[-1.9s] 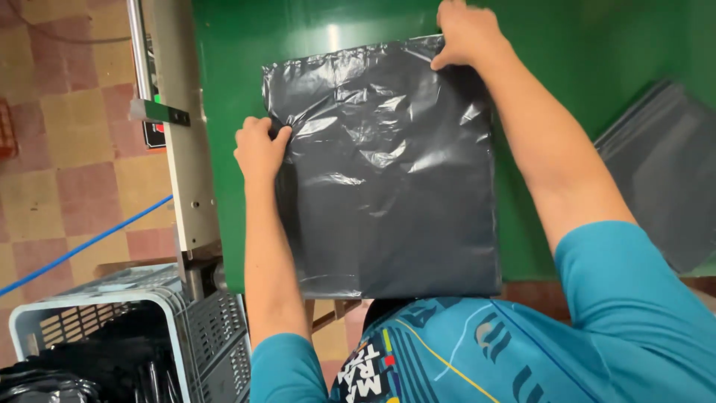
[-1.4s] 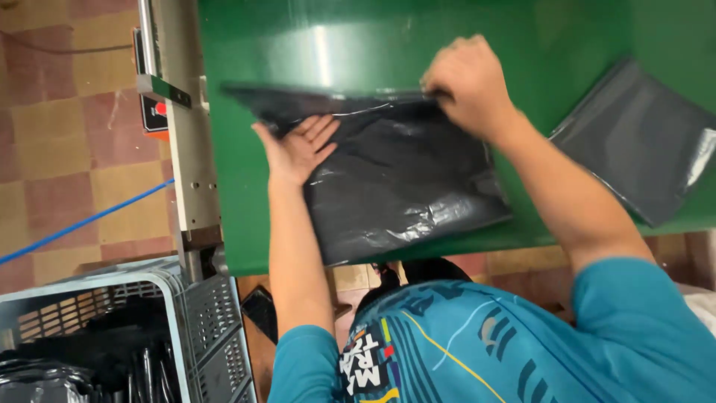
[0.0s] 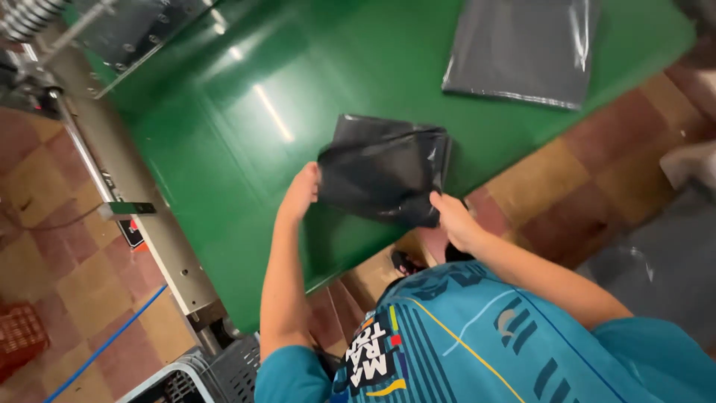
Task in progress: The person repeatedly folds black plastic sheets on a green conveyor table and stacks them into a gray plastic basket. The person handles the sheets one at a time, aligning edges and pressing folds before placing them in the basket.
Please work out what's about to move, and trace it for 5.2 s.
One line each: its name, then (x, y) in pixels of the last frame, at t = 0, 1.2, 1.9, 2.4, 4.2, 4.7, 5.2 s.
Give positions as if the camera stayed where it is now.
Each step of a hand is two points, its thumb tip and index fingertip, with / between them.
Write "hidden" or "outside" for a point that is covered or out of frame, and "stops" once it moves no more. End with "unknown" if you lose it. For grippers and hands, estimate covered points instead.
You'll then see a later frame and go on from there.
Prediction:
black plastic sheet: (383, 174) (542, 53) (270, 343) outside hidden hidden hidden
folded black plastic sheet: (522, 47) (518, 64) (282, 295) hidden hidden hidden hidden
black plastic sheet: hidden hidden (215, 189) (215, 189) (261, 193) (250, 157) (244, 155)
black plastic sheet: hidden hidden (268, 386) (268, 386) (465, 40) (435, 30) (435, 30)
left hand: (314, 166)/(325, 171) (480, 52)/(458, 49) outside (337, 355)/(332, 343) (184, 216)/(185, 210) (203, 228)/(193, 239) (227, 276)/(227, 282)
right hand: (434, 196)/(429, 201) (560, 88)/(591, 75) (293, 271)/(284, 268) outside outside (341, 147)/(351, 123) (353, 155)/(350, 134)

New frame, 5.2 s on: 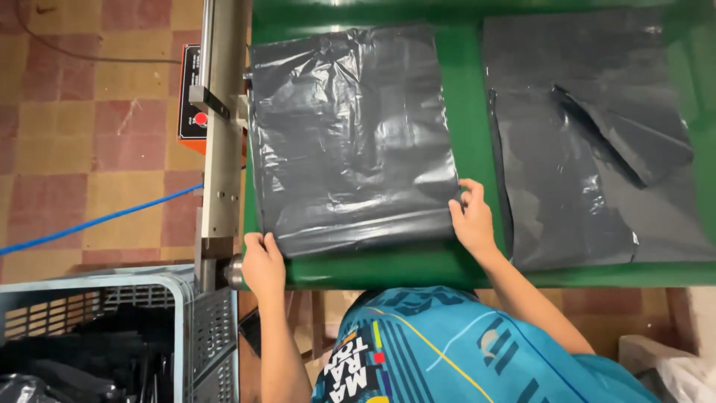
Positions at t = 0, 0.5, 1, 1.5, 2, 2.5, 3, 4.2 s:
black plastic sheet: (352, 140) (356, 146) (356, 144) (361, 196) (364, 204) (370, 203) (404, 204) (397, 210)
black plastic sheet: (593, 140) (593, 140) (593, 140) (593, 140) (593, 140) (593, 140) (593, 140) (618, 170)
left hand: (268, 235)/(263, 240) (372, 145)/(365, 131) (334, 125)/(346, 116) (269, 171)/(261, 161) (359, 203)/(344, 169) (317, 273)/(314, 269) (327, 196)/(344, 216) (567, 194)/(562, 173)
right hand: (454, 205)/(463, 187) (420, 75)/(427, 41) (409, 60)/(413, 47) (440, 228)/(437, 222) (363, 188)/(375, 152) (335, 291)/(327, 247) (435, 240)/(427, 239) (691, 229)/outside

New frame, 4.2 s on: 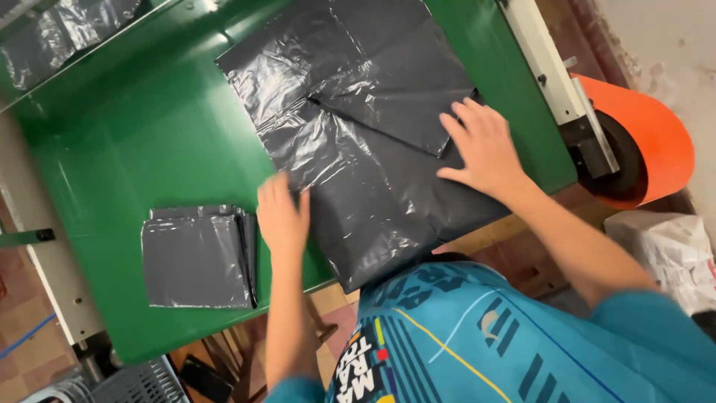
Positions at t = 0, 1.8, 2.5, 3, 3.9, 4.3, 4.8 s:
black plastic sheet: (364, 134) (339, 102) (389, 155) (388, 147) (432, 152) (312, 217) (201, 250)
left hand: (307, 190)/(287, 176) (353, 107)/(363, 82) (383, 159)/(360, 134) (360, 240)/(353, 237) (373, 148)/(359, 149) (232, 266)/(228, 258) (165, 248)/(150, 255)

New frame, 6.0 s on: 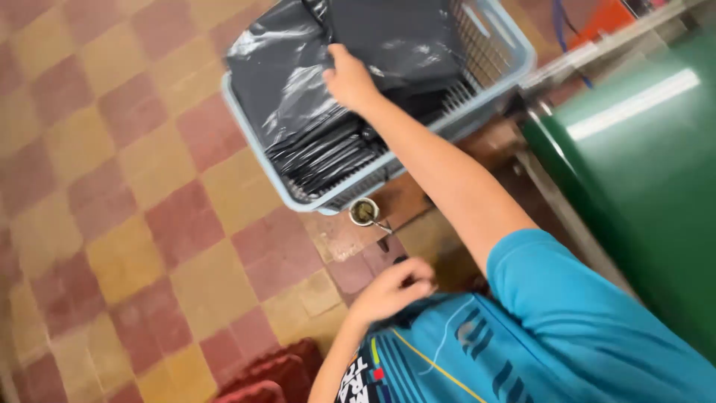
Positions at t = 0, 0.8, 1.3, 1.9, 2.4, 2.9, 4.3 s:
left hand: (431, 288)/(430, 285) (587, 214)/(580, 221) (601, 250)/(591, 230) outside (679, 123)/(630, 122) (687, 112)/(675, 120) outside
right hand: (329, 78)/(328, 58) outside outside outside outside outside outside

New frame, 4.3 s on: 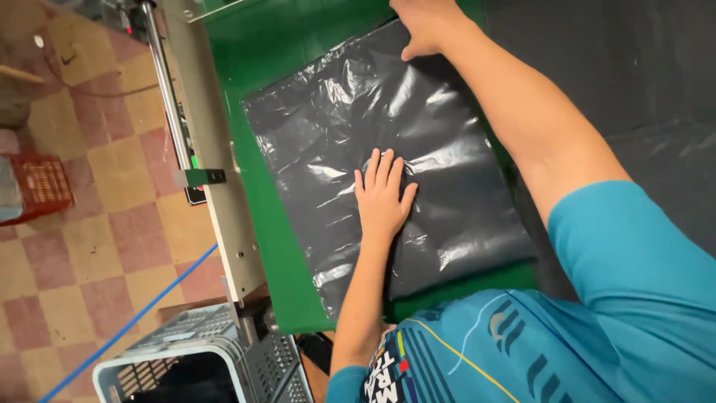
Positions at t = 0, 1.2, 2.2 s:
black plastic sheet: (383, 168) (401, 220) (422, 209)
left hand: (415, 184)/(400, 160) (394, 195)/(374, 171) (349, 211)/(360, 224)
right hand: (404, 60)/(398, 16) (370, 220)/(371, 176) (473, 250)/(465, 245)

